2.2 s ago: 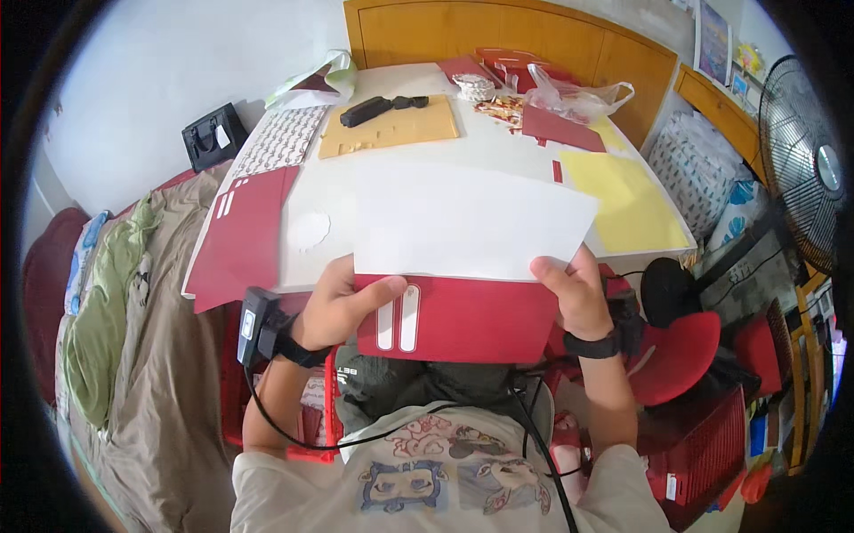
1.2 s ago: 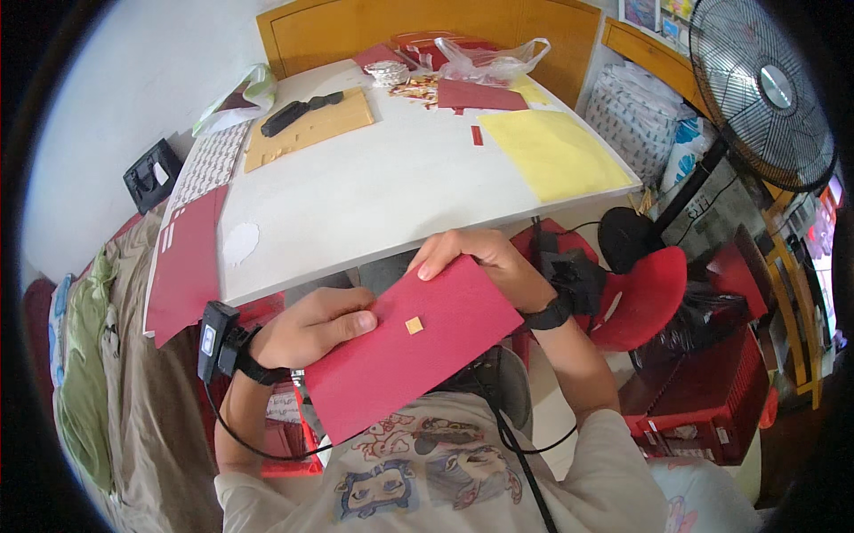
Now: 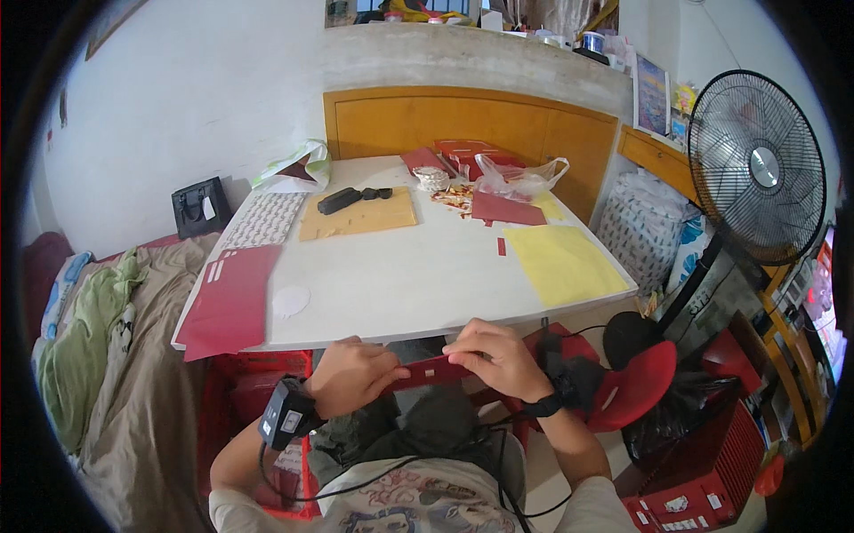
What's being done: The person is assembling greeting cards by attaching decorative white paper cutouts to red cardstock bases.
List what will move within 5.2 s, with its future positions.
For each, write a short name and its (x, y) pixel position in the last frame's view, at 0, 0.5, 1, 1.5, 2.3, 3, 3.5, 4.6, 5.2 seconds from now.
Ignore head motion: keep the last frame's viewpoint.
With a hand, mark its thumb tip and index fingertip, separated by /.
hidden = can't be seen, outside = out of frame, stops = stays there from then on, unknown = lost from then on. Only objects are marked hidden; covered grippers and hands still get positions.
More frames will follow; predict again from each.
folded red card: (427, 372) (426, 346) (427, 349) (429, 348) (424, 338) (431, 306) (429, 296) (435, 317) (554, 255)
small yellow adhesive backing: (430, 373) hidden hidden hidden (449, 338) (442, 303) (414, 306) (410, 322) hidden
left hand: (402, 378)/(388, 374) (411, 363)/(395, 358) (410, 367)/(401, 351) (423, 364)/(423, 356) (377, 344)/(375, 336) (349, 300)/(349, 285) (399, 316)/(399, 303) (399, 326)/(399, 313) (424, 221)/(419, 218)
right hand: (454, 360)/(451, 354) (461, 346)/(454, 337) (463, 352)/(458, 341) (447, 358)/(443, 346) (470, 329)/(476, 307) (491, 313)/(485, 280) (453, 333)/(452, 302) (429, 362)/(434, 326) (569, 274)/(579, 256)

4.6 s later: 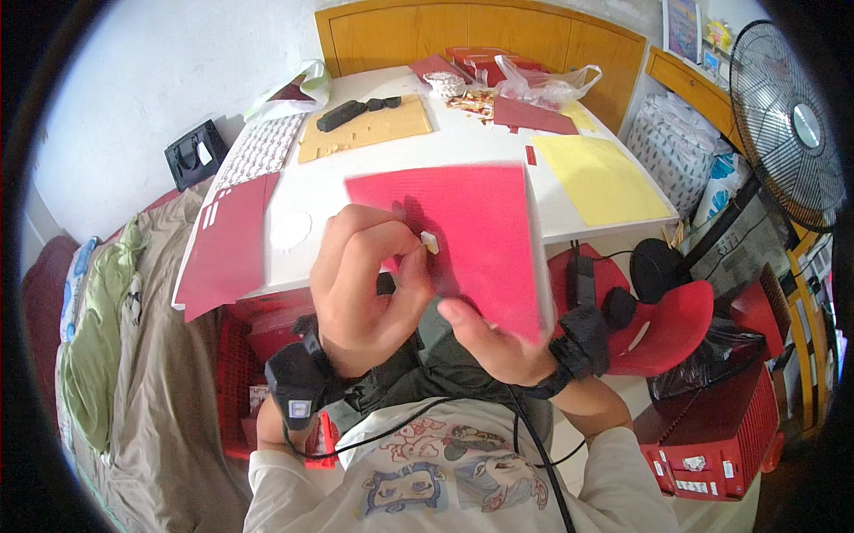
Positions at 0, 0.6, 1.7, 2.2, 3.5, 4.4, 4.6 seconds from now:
folded red card: (460, 240) (599, 161) (623, 169) (618, 176) (579, 163) (531, 146) (515, 141)
left hand: (413, 254)/(411, 238) (440, 123)/(434, 119) (454, 106)/(452, 101) (491, 151)/(500, 142) (426, 99)/(433, 90) (431, 70)/(428, 67) (423, 70)/(412, 64)
right hand: (455, 300)/(460, 254) (619, 190)/(629, 170) (646, 195)/(653, 177) (640, 190)/(647, 176) (596, 187)/(609, 174) (542, 173)/(547, 159) (537, 158)/(538, 143)

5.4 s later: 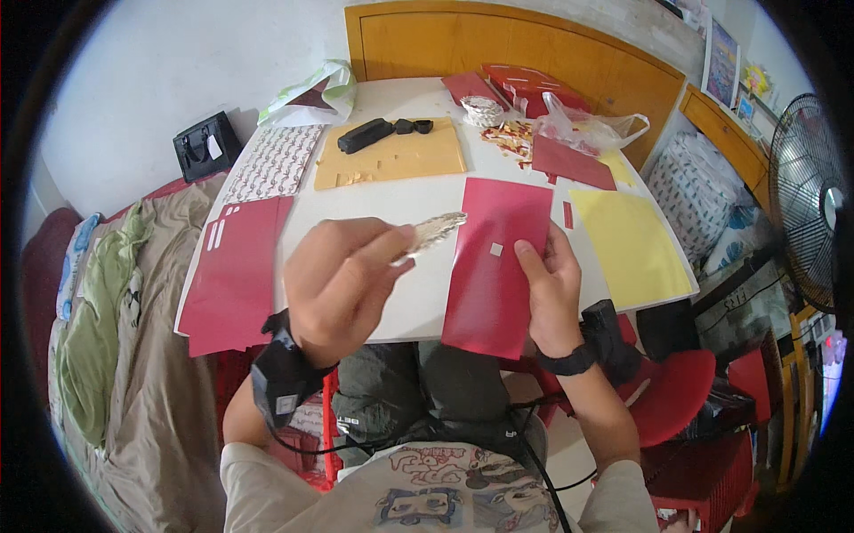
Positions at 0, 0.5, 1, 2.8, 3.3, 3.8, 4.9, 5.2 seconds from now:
folded red card: (496, 264) (517, 259) (489, 270) (465, 275) stops
white floral wreath cutout: (430, 235) (452, 307) (399, 293) (485, 461) (482, 474) (476, 439) (487, 427) (491, 416)
left hand: (407, 267)/(399, 238) (412, 335)/(435, 315) (400, 312)/(358, 267) (474, 442)/(457, 463) (479, 487)/(444, 484) (452, 457)/(438, 413) (489, 471)/(463, 425) (491, 465)/(471, 416)
right hand: (523, 240)/(528, 217) (534, 271)/(532, 242) (510, 252)/(513, 230) (479, 510)/(450, 402) (469, 521)/(450, 407) (472, 484)/(482, 396) (475, 450)/(463, 384) (480, 428)/(475, 385)

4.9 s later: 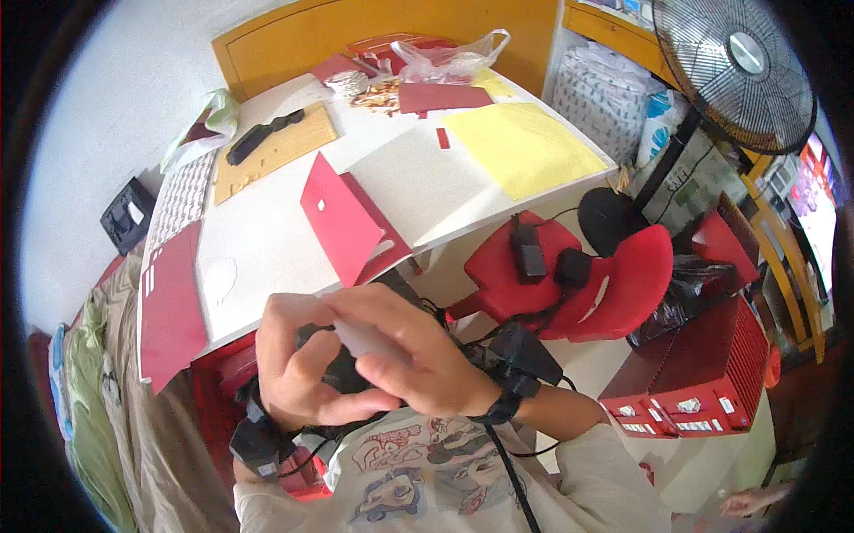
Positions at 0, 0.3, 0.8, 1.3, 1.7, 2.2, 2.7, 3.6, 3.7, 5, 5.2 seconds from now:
white floral wreath cutout: (370, 342) (382, 331) (397, 351) (397, 364) (396, 374) (389, 369) (400, 362) (318, 337) (316, 336) (297, 298) (325, 322)
left hand: (401, 398)/(335, 342) (405, 391)/(342, 330) (375, 396)/(339, 345) (371, 418)/(328, 369) (369, 425)/(333, 377) (381, 413)/(335, 375) (400, 409)/(349, 372) (327, 389)/(313, 349) (323, 387)/(310, 350) (293, 328)/(270, 287) (286, 313)/(273, 278)
right hand: (364, 370)/(331, 303) (369, 348)/(346, 302) (362, 388)/(345, 312) (360, 411)/(337, 324) (363, 415)/(340, 330) (372, 393)/(334, 326) (381, 390)/(344, 323) (348, 382)/(333, 324) (347, 382)/(331, 324) (354, 361)/(351, 297) (371, 358)/(345, 291)

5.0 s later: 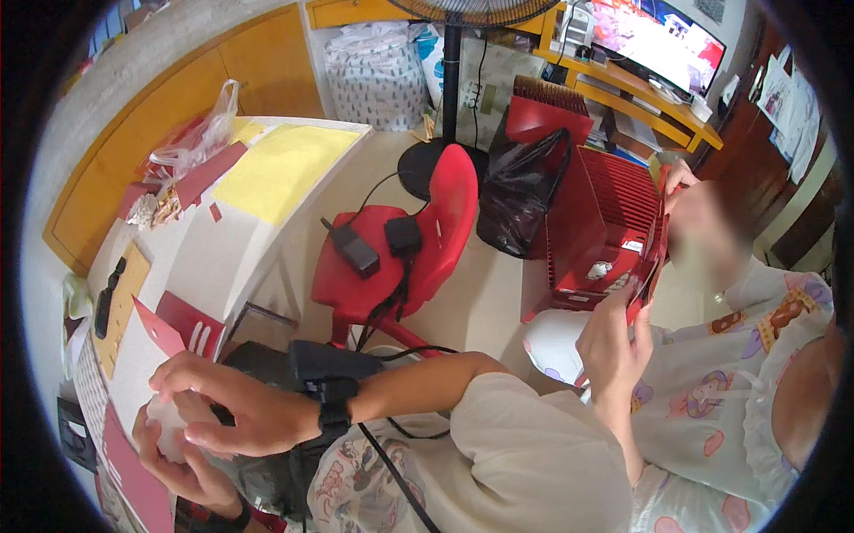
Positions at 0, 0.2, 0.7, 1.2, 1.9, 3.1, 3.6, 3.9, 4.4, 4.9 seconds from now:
folded red card: (171, 329) (171, 329) (171, 329) (171, 329) (171, 329) (187, 341) (198, 307) (208, 312) (216, 330) (208, 341)
white floral wreath cutout: (187, 416) (208, 421) (212, 424) (245, 401) (263, 317) hidden (266, 448) (285, 443) (177, 398) (177, 393)
white floral wreath cutout: (168, 433) (165, 435) (177, 433) (186, 413) (166, 408) (159, 413) stops
left hand: (178, 438)/(147, 418) (169, 430)/(144, 411) (187, 425)/(155, 391) (216, 417)/(161, 383) (178, 400)/(158, 397) (196, 420)/(177, 418) (250, 441)/(225, 432) (290, 460)/(278, 444) (184, 405)/(159, 393) (186, 410)/(152, 386)
right hand: (199, 438)/(170, 394) (194, 430)/(162, 392) (193, 414)/(165, 395) (205, 381)/(175, 371) (228, 284)/(189, 310) (208, 342)/(203, 309) (233, 322)/(234, 291) (236, 331)/(231, 292) (250, 356)/(225, 326) (246, 367)/(219, 336)

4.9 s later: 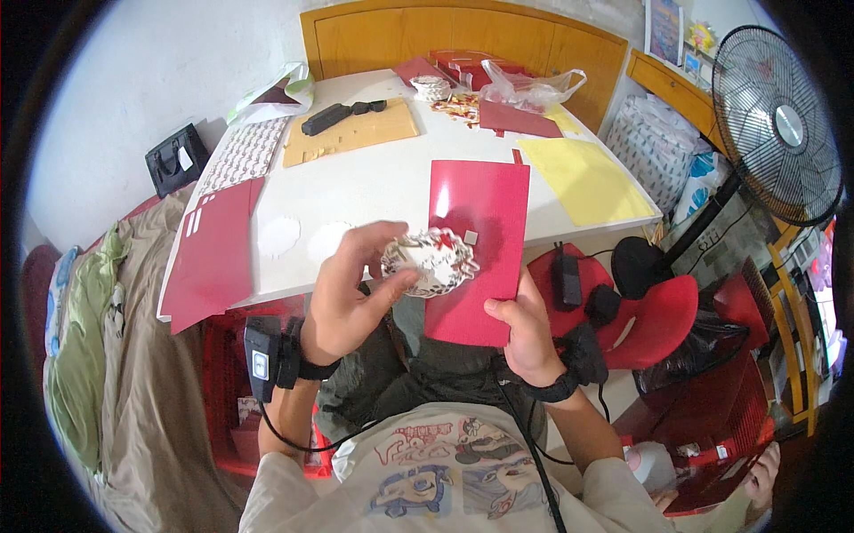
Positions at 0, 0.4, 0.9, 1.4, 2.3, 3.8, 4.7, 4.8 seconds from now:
folded red card: (476, 251) (443, 265) (386, 318) (379, 319) (384, 276) (384, 290) stops
white floral wreath cutout: (430, 263) (425, 301) hidden hidden (396, 294) (375, 305) (394, 318) (396, 319)
left hand: (400, 275)/(395, 228) (396, 292)/(395, 278) (380, 349)/(366, 313) (383, 345)/(368, 327) (358, 284)/(350, 239) (370, 307)/(347, 254) (382, 327)/(368, 265) (382, 348)/(373, 277)
right hand: (491, 300)/(486, 256) (470, 322)/(465, 292) (456, 356)/(449, 314) (450, 364)/(444, 328) (442, 340)/(438, 318) (442, 360)/(426, 305) (438, 350)/(425, 322) (442, 349)/(429, 319)

